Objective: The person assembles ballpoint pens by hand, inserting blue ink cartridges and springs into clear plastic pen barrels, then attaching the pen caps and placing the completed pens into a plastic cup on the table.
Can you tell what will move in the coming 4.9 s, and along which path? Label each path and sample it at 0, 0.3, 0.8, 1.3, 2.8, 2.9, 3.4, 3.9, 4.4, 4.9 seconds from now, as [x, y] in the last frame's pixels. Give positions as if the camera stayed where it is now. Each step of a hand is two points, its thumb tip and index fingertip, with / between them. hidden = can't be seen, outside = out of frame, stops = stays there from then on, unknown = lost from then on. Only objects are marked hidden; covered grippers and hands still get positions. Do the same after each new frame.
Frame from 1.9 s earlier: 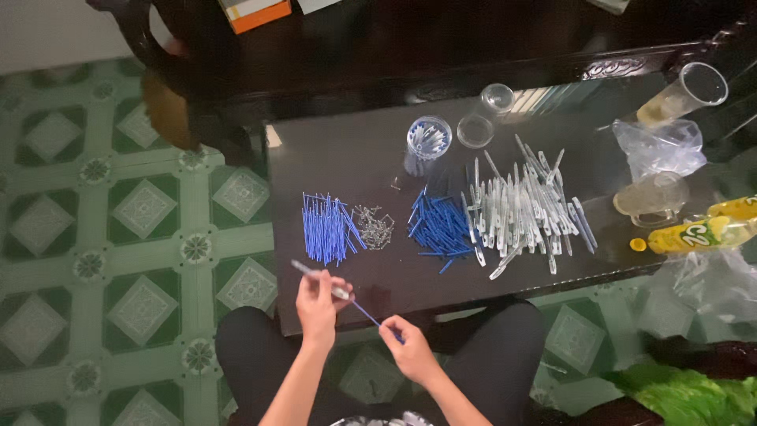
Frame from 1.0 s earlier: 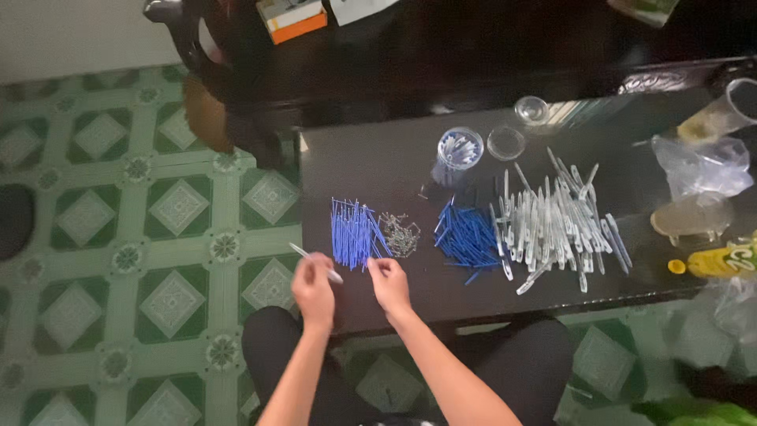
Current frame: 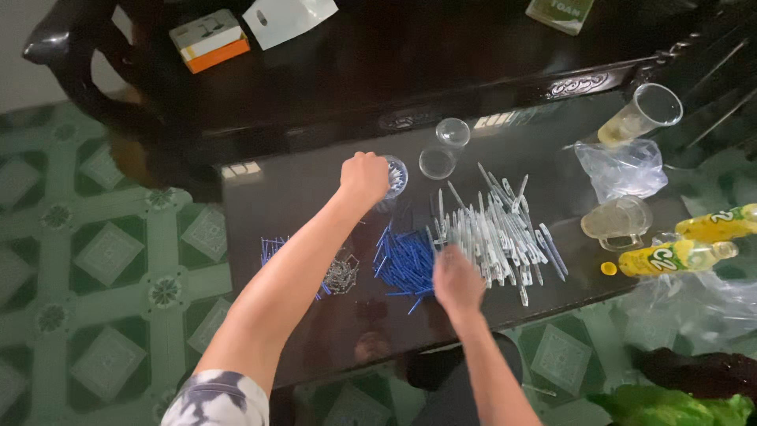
clear pen barrel: hidden hidden [348, 317] [317, 381] [303, 313] [304, 289] [281, 246] [276, 274] [371, 272] hidden
blue ink refill: hidden hidden hidden hidden [340, 344] [346, 333] [344, 318] [292, 274] hidden hidden
left hand: [385, 183]/[373, 180] [379, 166]/[378, 171] [333, 357]/[338, 352] [318, 373]/[328, 381] [305, 298]/[309, 314] [307, 276]/[312, 290] [293, 247]/[303, 245] [295, 279]/[292, 285] [371, 287]/[380, 278] [389, 187]/[386, 184]
right hand: [436, 256]/[442, 256] [402, 275]/[402, 271] [337, 328]/[336, 350] [341, 399]/[337, 422] [344, 352]/[344, 365] [352, 345]/[351, 358] [352, 331]/[341, 338] [345, 344]/[332, 344] [414, 272]/[408, 266] [491, 231]/[503, 229]

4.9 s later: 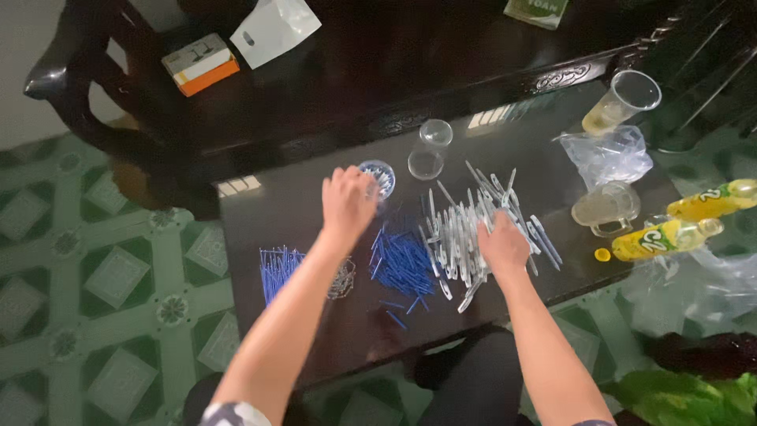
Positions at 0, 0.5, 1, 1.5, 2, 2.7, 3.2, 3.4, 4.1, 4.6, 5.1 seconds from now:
clear plastic cup: [378, 182] [378, 182] [381, 179] [337, 196] [339, 194] [347, 186] [394, 167] [386, 156] stops
bunch of assembled pens: [380, 181] [380, 181] [382, 176] [334, 196] [334, 195] [320, 201] [314, 211] stops
clear pen barrel: hidden hidden hidden hidden hidden hidden [270, 204] [270, 204] [358, 339] [334, 381] [323, 375]
left hand: [374, 189]/[370, 187] [373, 178]/[373, 183] [379, 168]/[374, 181] [304, 192]/[307, 192] [297, 205]/[303, 191] [267, 216]/[270, 209] [263, 218]/[263, 210] [251, 215]/[250, 210] [352, 373]/[357, 372] [342, 377]/[349, 380] [323, 367]/[327, 369]
right hand: [479, 225]/[492, 222] [416, 279]/[411, 278] [411, 321]/[405, 320] [384, 282]/[380, 280] [355, 211]/[356, 173] [377, 195]/[358, 161] [410, 176]/[401, 133] [393, 167]/[389, 127] [352, 357]/[347, 359] [355, 391]/[366, 412] [345, 391]/[353, 405]

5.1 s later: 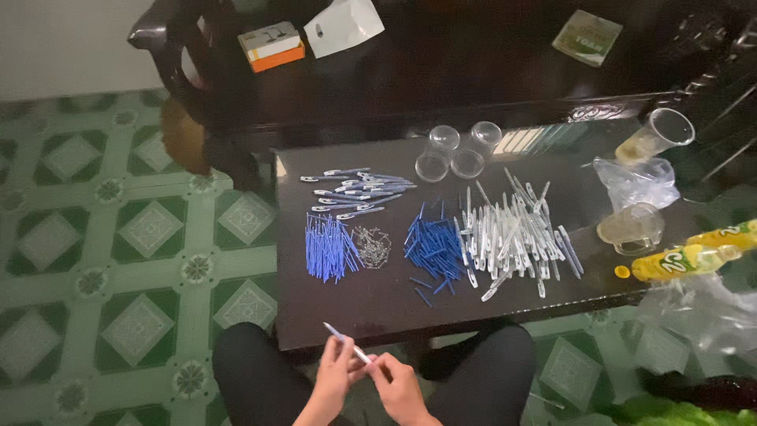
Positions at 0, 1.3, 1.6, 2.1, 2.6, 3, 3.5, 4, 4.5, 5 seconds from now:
clear pen barrel: [349, 344] [352, 262] [352, 272] [361, 227] [320, 293] [319, 247] [472, 268] hidden hidden hidden
blue ink refill: hidden hidden hidden [389, 309] [340, 295] [329, 255] hidden hidden hidden hidden
clear pen barrel: hidden hidden hidden hidden hidden hidden hidden [349, 216] [347, 306] [326, 297]
left hand: [350, 338]/[352, 341] [350, 258]/[354, 259] [352, 267]/[356, 269] [367, 231]/[368, 231] [336, 299]/[339, 298] [333, 256]/[319, 261] [419, 272]/[418, 249] [353, 224]/[348, 220] [359, 316]/[358, 311] [335, 299]/[338, 300]
right hand: [368, 363]/[374, 378] [387, 292]/[382, 290] [373, 300]/[372, 297] [401, 320]/[396, 324] [346, 304]/[345, 307] [432, 297]/[431, 299] [468, 241]/[467, 254] [467, 242]/[470, 242] [373, 321]/[373, 342] [374, 330]/[377, 341]

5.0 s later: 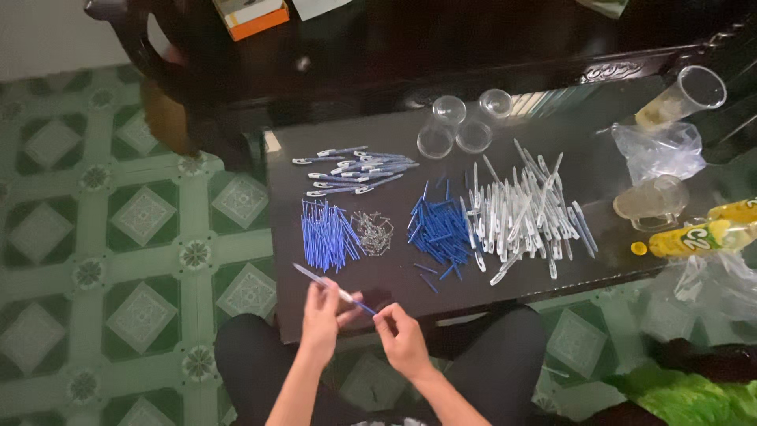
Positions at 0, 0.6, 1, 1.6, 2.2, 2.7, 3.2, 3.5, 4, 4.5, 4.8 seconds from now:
clear pen barrel: [325, 284] [334, 282] [332, 237] [329, 274] [401, 256] [530, 204] hidden hidden hidden hidden hidden
blue ink refill: [367, 310] [369, 307] [383, 289] [346, 283] hidden hidden hidden hidden hidden hidden hidden
clear pen barrel: hidden hidden hidden hidden hidden [331, 181] [344, 188] [371, 282] [351, 277] [352, 269] [351, 263]
left hand: [334, 286]/[338, 286] [347, 284]/[348, 284] [344, 238]/[343, 239] [341, 283]/[344, 290] [395, 277]/[386, 267] [342, 193]/[344, 195] [354, 194]/[348, 182] [370, 279]/[365, 276] [352, 272]/[353, 277] [355, 266]/[355, 270] [351, 259]/[351, 259]
right hand: [376, 316]/[379, 327] [374, 313]/[368, 311] [392, 305]/[386, 305] [354, 293]/[352, 298] [408, 271]/[398, 266] [517, 208]/[535, 204] [404, 258]/[398, 253] [394, 303]/[387, 324] [375, 315]/[378, 329] [378, 299]/[376, 305] [381, 293]/[372, 293]

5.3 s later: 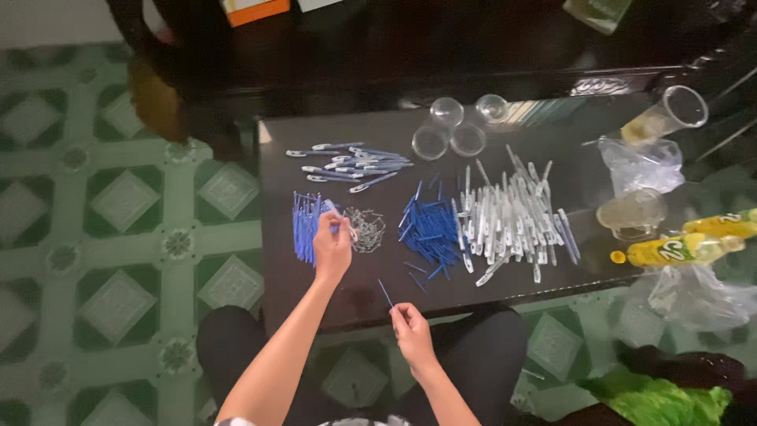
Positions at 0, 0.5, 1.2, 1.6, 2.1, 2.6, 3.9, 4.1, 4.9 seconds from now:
clear pen barrel: [339, 220] [325, 276] hidden hidden hidden hidden hidden hidden hidden
blue ink refill: [387, 295] [349, 276] hidden hidden hidden hidden hidden hidden hidden
clear pen barrel: [373, 182] [373, 182] [373, 182] [374, 185] [353, 201] [347, 290] [344, 226] [364, 247] [342, 218]
left hand: [345, 218]/[344, 221] [341, 274]/[345, 272] [405, 275]/[406, 267] [361, 196]/[361, 194] [364, 218]/[355, 214] [358, 297]/[358, 297] [352, 231]/[346, 235] [374, 249]/[373, 254] [356, 228]/[348, 231]
right hand: [393, 308]/[390, 317] [357, 290]/[353, 293] [405, 250]/[398, 252] [516, 203]/[521, 212] [436, 230]/[445, 215] [372, 311]/[370, 323] [388, 302]/[381, 308] [393, 291]/[385, 295] [387, 291]/[376, 297]

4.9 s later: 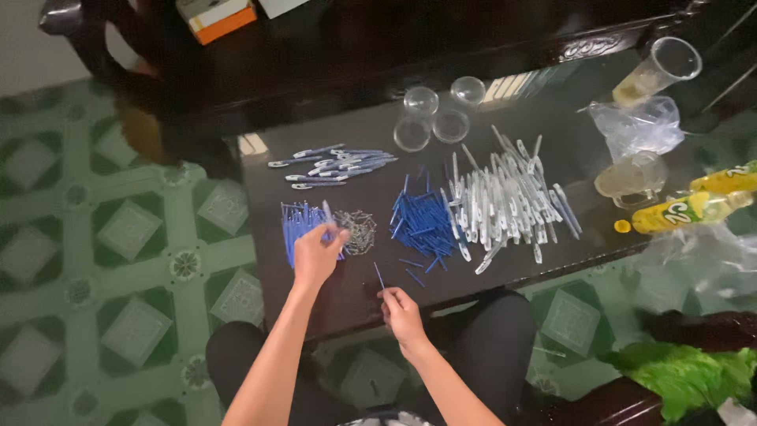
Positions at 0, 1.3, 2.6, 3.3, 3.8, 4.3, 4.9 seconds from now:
clear pen barrel: [330, 222] [522, 197] hidden hidden hidden hidden hidden
clear pen barrel: [318, 185] [321, 185] [334, 283] [335, 264] [324, 232] [325, 217] [280, 293]
blue ink refill: hidden hidden hidden hidden [370, 271] [426, 254] [335, 247]
left hand: [346, 231]/[340, 234] [309, 187]/[309, 177] [346, 285]/[343, 280] [350, 265]/[342, 262] [336, 236]/[327, 233] [333, 223]/[336, 222] [284, 303]/[294, 293]
right hand: [386, 290]/[375, 297] [510, 199]/[524, 192] [368, 291]/[369, 315] [364, 287]/[362, 293] [385, 290]/[378, 292] [427, 277]/[424, 282] [329, 249]/[335, 248]

